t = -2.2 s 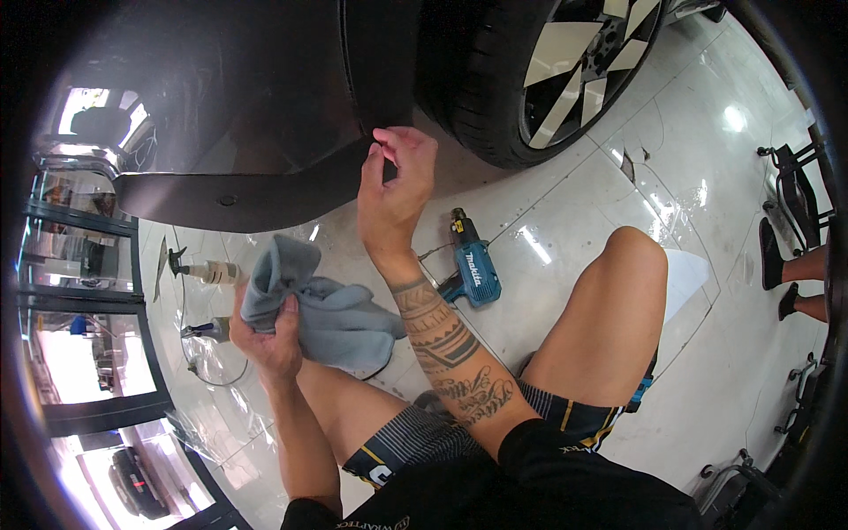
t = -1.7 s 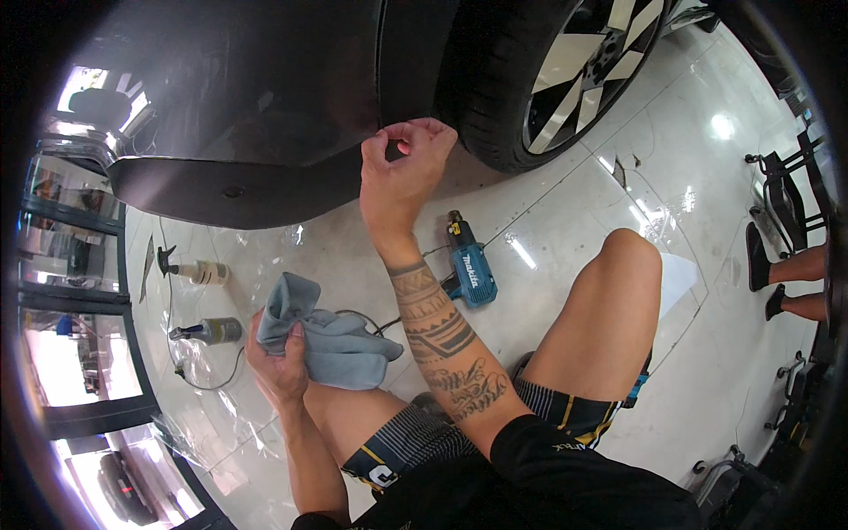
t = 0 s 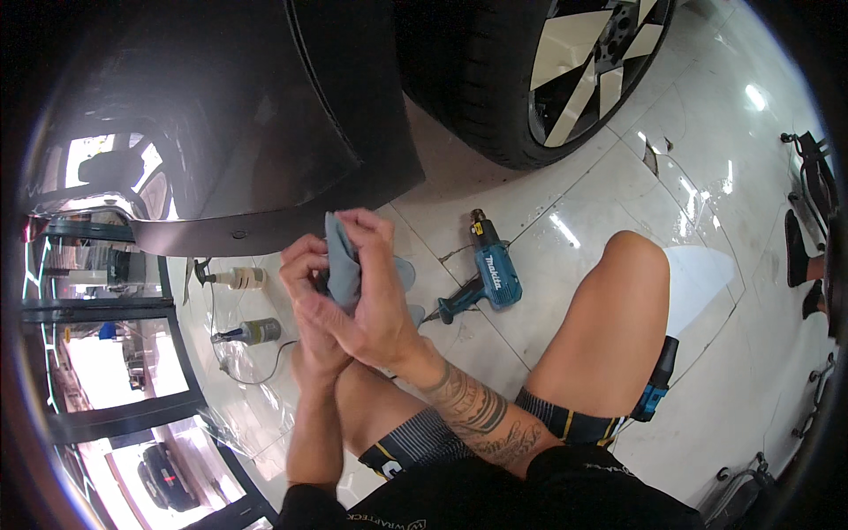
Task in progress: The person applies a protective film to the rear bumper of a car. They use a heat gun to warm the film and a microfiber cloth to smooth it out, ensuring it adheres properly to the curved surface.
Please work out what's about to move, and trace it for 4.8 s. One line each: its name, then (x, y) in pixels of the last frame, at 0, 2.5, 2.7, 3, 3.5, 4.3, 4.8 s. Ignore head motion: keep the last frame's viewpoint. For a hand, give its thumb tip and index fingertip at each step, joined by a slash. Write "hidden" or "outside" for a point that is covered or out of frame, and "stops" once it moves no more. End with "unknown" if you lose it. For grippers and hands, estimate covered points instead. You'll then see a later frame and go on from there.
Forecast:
gray-blue microfiber cloth: (343, 265) (377, 253) (328, 250) (319, 205) (366, 140) (314, 208) (353, 182)
right hand: (309, 292)/(339, 221) (361, 261)/(376, 239) (333, 261)/(342, 239) (316, 221)/(326, 192) (348, 160)/(370, 130) (319, 230)/(329, 200) (350, 185)/(365, 167)

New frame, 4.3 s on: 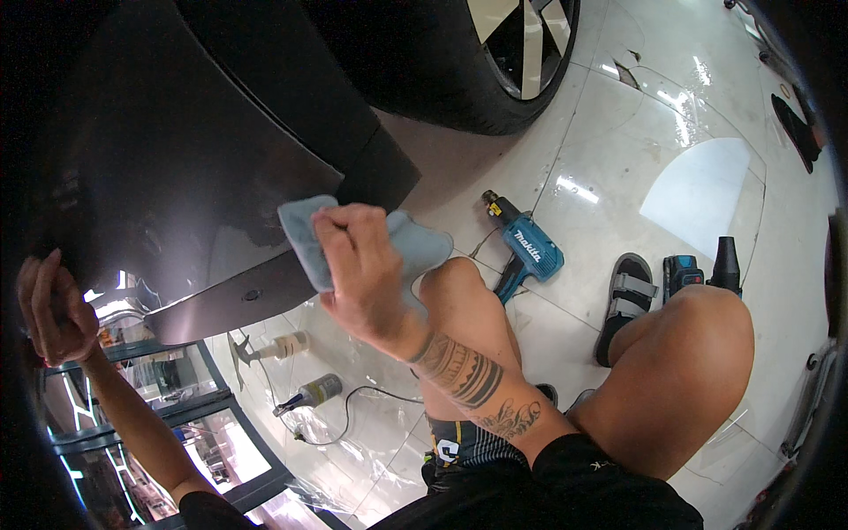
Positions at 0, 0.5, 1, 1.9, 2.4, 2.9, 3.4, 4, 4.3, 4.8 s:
gray-blue microfiber cloth: (310, 238) (339, 197) (504, 236) (415, 217) (300, 179) (339, 392) (321, 462) (334, 379) (306, 351) (303, 395)
teal Makita corded heat gun: (526, 244) (526, 244) (526, 244) (526, 244) (526, 244) (526, 244) (526, 244) (488, 245) (422, 353) (237, 418)
left hand: (56, 272)/(54, 259) (58, 266)/(53, 253) (279, 246)/(330, 202) (115, 249)/(136, 202) (117, 243)/(85, 202) (327, 348)/(266, 313) (260, 444)/(244, 414) (298, 361)/(290, 360) (267, 341)/(270, 335) (277, 377)/(275, 367)
right hand: (326, 260)/(320, 223) (338, 202)/(344, 174) (517, 173)/(515, 161) (357, 271)/(321, 252) (300, 219)/(232, 196) (324, 317)/(293, 345) (493, 294)/(511, 299) (492, 276)/(495, 275) (447, 401)/(440, 371) (265, 451)/(239, 416)

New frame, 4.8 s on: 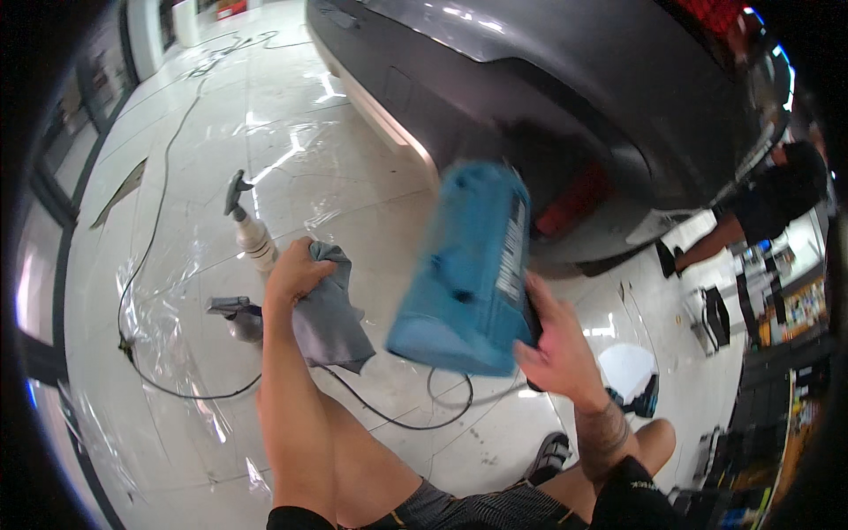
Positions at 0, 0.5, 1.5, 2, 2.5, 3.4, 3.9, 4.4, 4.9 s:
gray-blue microfiber cloth: (329, 315) (337, 322) (353, 335) (360, 328) (365, 324) (537, 323) (653, 289) (629, 281) (622, 280)
teal Makita corded heat gun: (470, 265) (438, 238) (673, 342) (662, 340) (659, 345) (484, 331) stops
left hand: (332, 266)/(315, 250) (381, 293)/(367, 274) (369, 297)/(347, 265) (377, 289)/(359, 255) (385, 287)/(365, 261) (575, 348)/(597, 326) (548, 220)/(554, 186) (547, 224)/(546, 184) (549, 228)/(551, 188)
right hand: (492, 347)/(514, 270) (458, 351)/(502, 257) (659, 381)/(653, 337) (648, 387)/(639, 337) (645, 393)/(633, 343) (575, 325)/(568, 313) (662, 266)/(667, 254) (648, 256)/(651, 245) (641, 262)/(645, 251)

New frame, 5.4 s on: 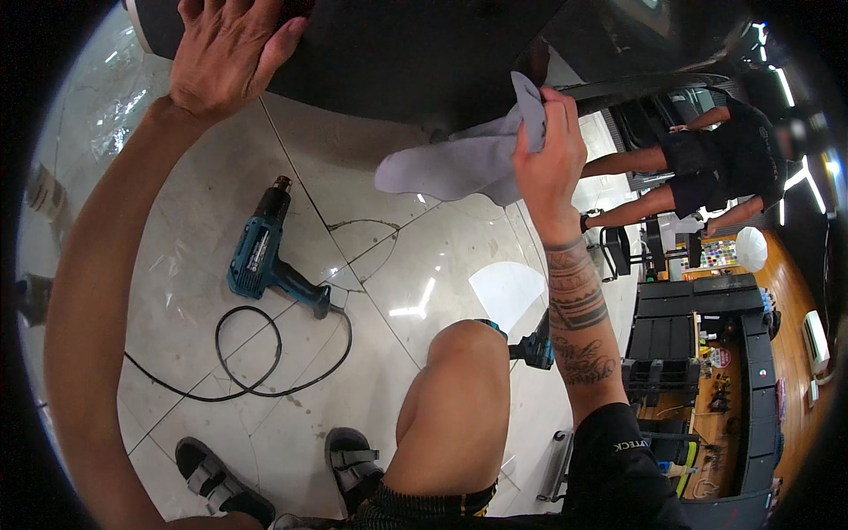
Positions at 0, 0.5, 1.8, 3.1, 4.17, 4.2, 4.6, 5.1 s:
gray-blue microfiber cloth: (477, 156) (505, 196) (518, 165) (393, 360) (431, 360) (430, 357) (468, 401) (426, 333)
teal Makita corded heat gun: (258, 250) (258, 250) (258, 250) (258, 250) (236, 253) (240, 243) (519, 278) (636, 324)
left hand: (299, 16)/outside (304, 22)/outside (292, 30)/outside (459, 251)/(438, 220) (280, 316)/(257, 294) (283, 318)/(261, 292) (472, 370)/(448, 303) (539, 463)/(524, 324)
right hand: (517, 133)/(535, 105) (559, 146)/(570, 135) (573, 126)/(590, 113) (481, 260)/(452, 231) (456, 320)/(462, 323) (457, 316)/(464, 320) (503, 325)/(492, 325) (470, 385)/(468, 388)

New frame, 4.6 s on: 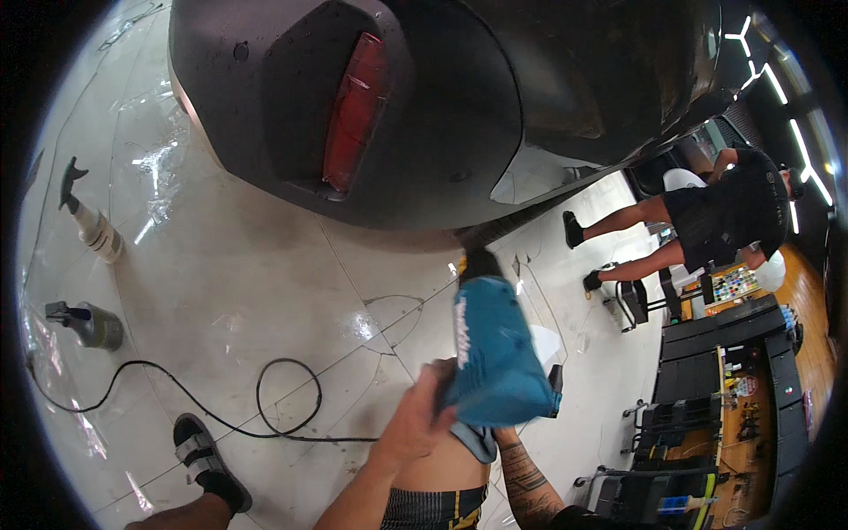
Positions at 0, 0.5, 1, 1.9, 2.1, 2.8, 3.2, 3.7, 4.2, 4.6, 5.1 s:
gray-blue microfiber cloth: (474, 440) (443, 387) (431, 385) (412, 381) (414, 382) (502, 250) (467, 257) (445, 306) (450, 356) (495, 280) (482, 271)
teal Makita corded heat gun: (493, 347) (532, 379) (548, 371) (495, 367) (500, 367) (351, 316) (259, 330) (266, 339) stops
left hand: (465, 408)/(449, 364) (496, 460)/(483, 376) (505, 450)/(496, 376) (464, 415)/(462, 374) (462, 414)/(459, 376) (345, 365)/(334, 339) (267, 373)/(250, 354) (299, 316)/(298, 300) (448, 314)/(437, 311) (491, 342)/(492, 295) (463, 361)/(435, 311)
right hand: (501, 380)/(494, 380) (478, 429)/(477, 432) (457, 404)/(456, 406) (467, 428)/(466, 428) (467, 427)/(465, 427) (539, 225)/(553, 214) (517, 214)/(529, 212) (492, 290)/(509, 259) (470, 341)/(474, 296) (506, 251)/(524, 248) (505, 205)/(526, 195)

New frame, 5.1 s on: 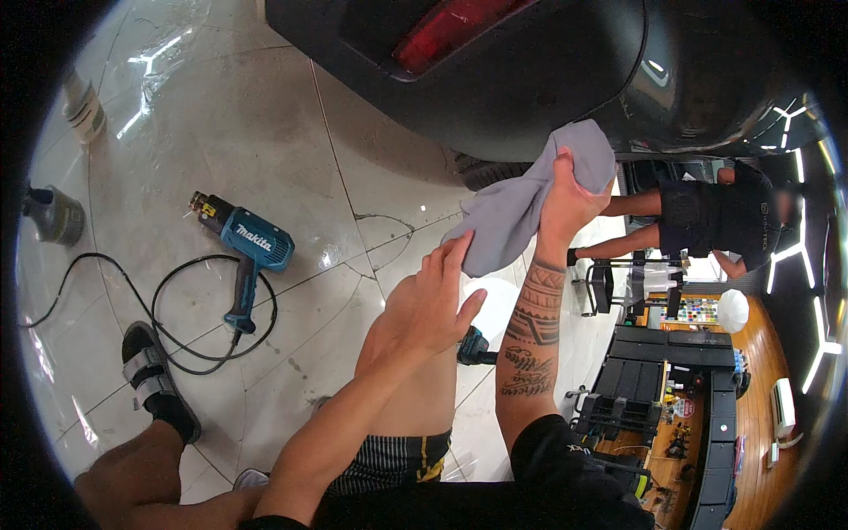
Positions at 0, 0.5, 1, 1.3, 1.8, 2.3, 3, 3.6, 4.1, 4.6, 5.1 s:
gray-blue microfiber cloth: (523, 205) (514, 191) (504, 190) (503, 176) (508, 162) (512, 164) (500, 317) (524, 232) (519, 233) (523, 245) (508, 214)
teal Makita corded heat gun: (250, 237) (250, 237) (250, 237) (250, 237) (250, 229) (270, 248) (322, 301) (813, 300) (738, 229) (728, 258) (287, 206)
left hand: (479, 295)/(464, 234) (450, 288)/(434, 236) (277, 259)/(263, 249) (241, 279)/(222, 269) (252, 286)/(228, 253) (239, 306)/(239, 272) (232, 347)/(270, 307) (351, 428)/(460, 307) (338, 395)/(407, 262) (357, 391)/(436, 273) (221, 245)/(254, 211)
right hand: (567, 148)/(587, 148) (565, 140)/(587, 142) (565, 151)/(582, 153) (572, 141)/(590, 146) (564, 141)/(581, 146) (560, 142)/(573, 143) (561, 314)/(568, 315) (508, 228)/(520, 223) (502, 231)/(514, 226) (504, 239)/(515, 233) (564, 195)/(571, 193)

